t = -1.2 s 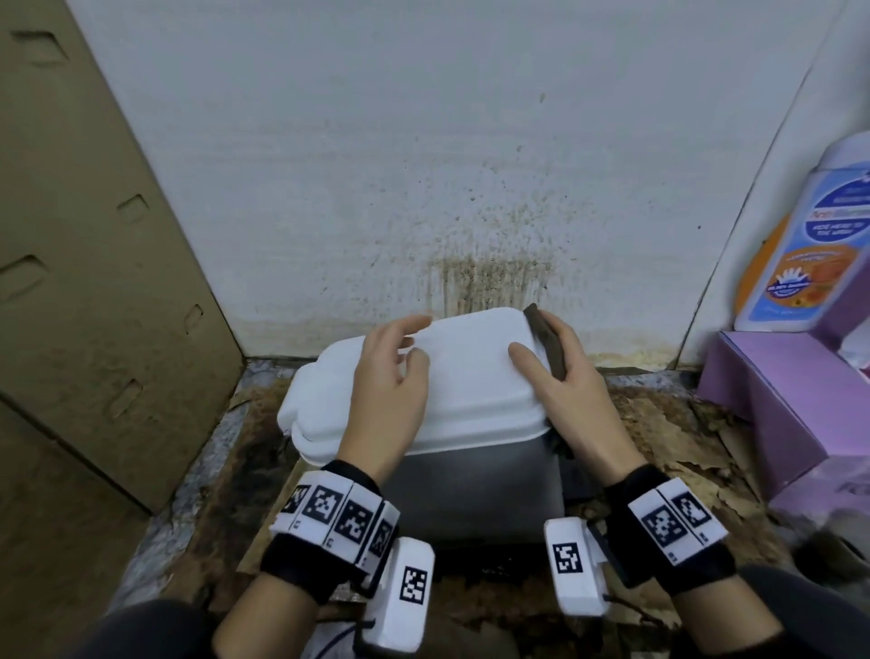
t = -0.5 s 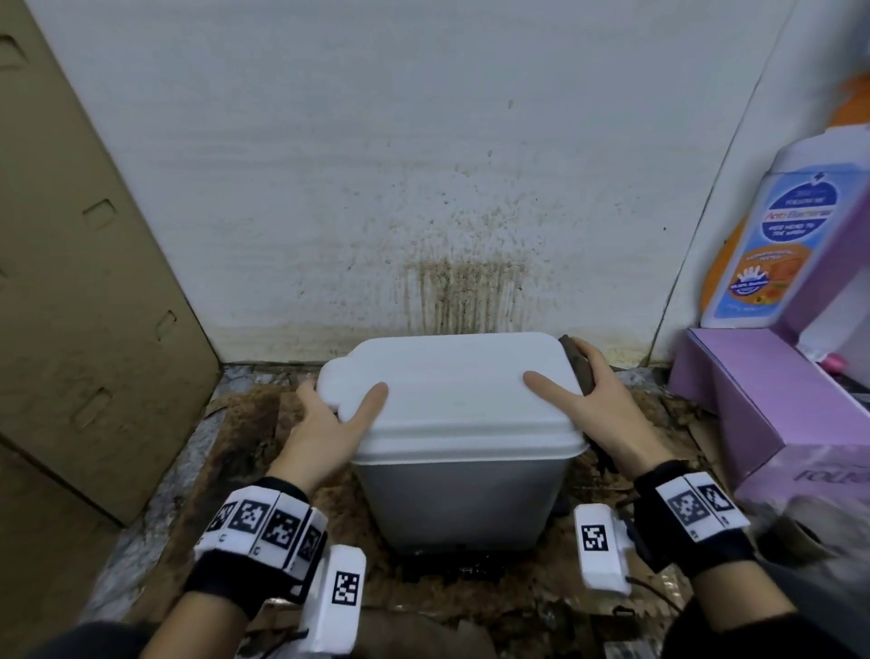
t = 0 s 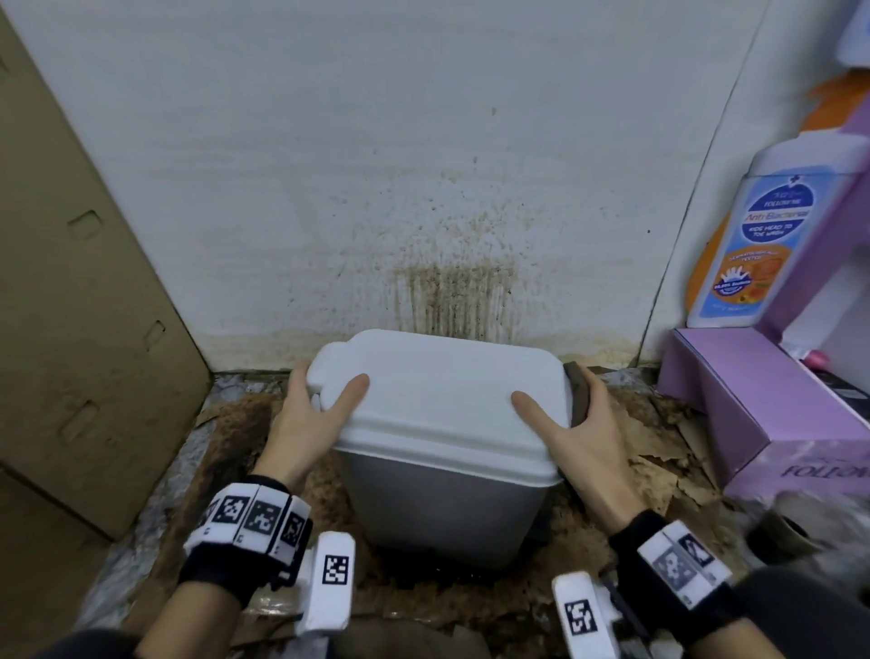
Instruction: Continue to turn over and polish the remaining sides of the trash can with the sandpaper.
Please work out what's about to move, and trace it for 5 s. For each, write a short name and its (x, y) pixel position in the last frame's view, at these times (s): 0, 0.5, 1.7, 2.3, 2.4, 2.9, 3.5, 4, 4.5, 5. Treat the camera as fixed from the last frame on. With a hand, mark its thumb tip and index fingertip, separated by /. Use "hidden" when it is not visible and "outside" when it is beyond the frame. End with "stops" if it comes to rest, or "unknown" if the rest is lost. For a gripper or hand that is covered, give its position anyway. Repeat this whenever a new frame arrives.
grey trash can with white lid: (443, 438) (436, 438) (458, 431) (459, 436) (457, 436) (464, 435) stops
dark brown sandpaper sheet: (578, 394) (561, 404) (561, 410) (543, 433) (540, 427) (514, 338) (522, 372) (535, 415) (543, 486) (548, 453)
left hand: (365, 369)/(310, 355) (357, 366)/(287, 374) (417, 391)/(391, 352) (416, 378)/(385, 355) (415, 382)/(391, 360) (437, 407)/(400, 353) stops
right hand: (521, 394)/(578, 360) (522, 392)/(574, 371) (524, 399)/(551, 376) (540, 424)/(549, 399) (539, 415)/(544, 391) (508, 329)/(508, 310) (516, 370)/(524, 337) (513, 330)/(517, 315) (534, 404)/(532, 374) (553, 368)/(547, 338)

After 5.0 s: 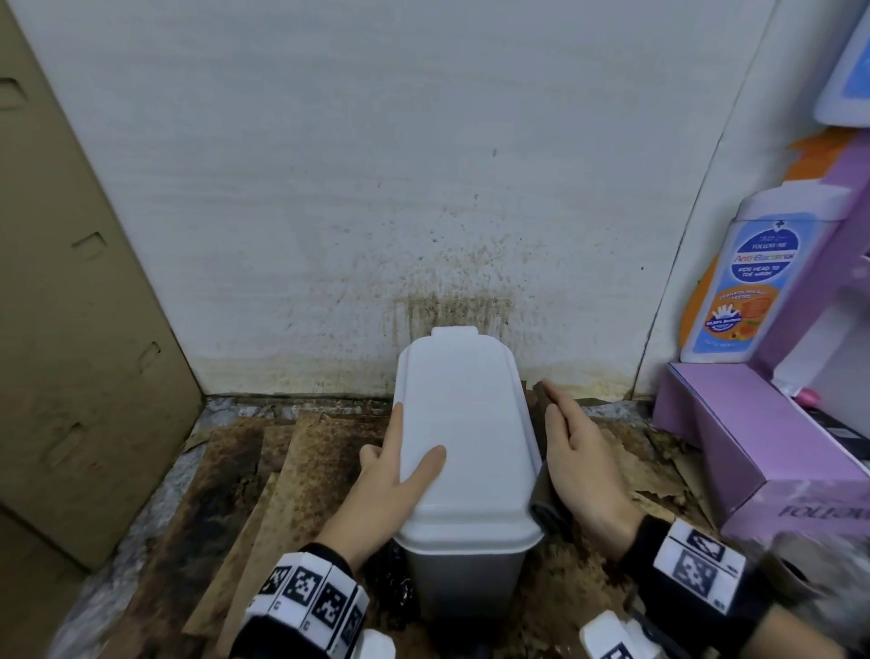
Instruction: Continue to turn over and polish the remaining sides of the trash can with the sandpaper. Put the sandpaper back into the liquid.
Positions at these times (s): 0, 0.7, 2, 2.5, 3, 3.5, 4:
dark brown sandpaper sheet: (546, 492) (470, 435) (468, 463) (479, 458) (633, 409) outside outside
left hand: (443, 441)/(401, 387) (390, 398)/(423, 406) (419, 432)/(396, 473) (425, 420)/(412, 447) (552, 365)/(544, 392) (844, 445)/(817, 458) outside
right hand: (552, 404)/(546, 374) (421, 478)/(407, 401) (510, 451)/(543, 485) (529, 438)/(541, 471) (693, 384)/(711, 424) outside outside

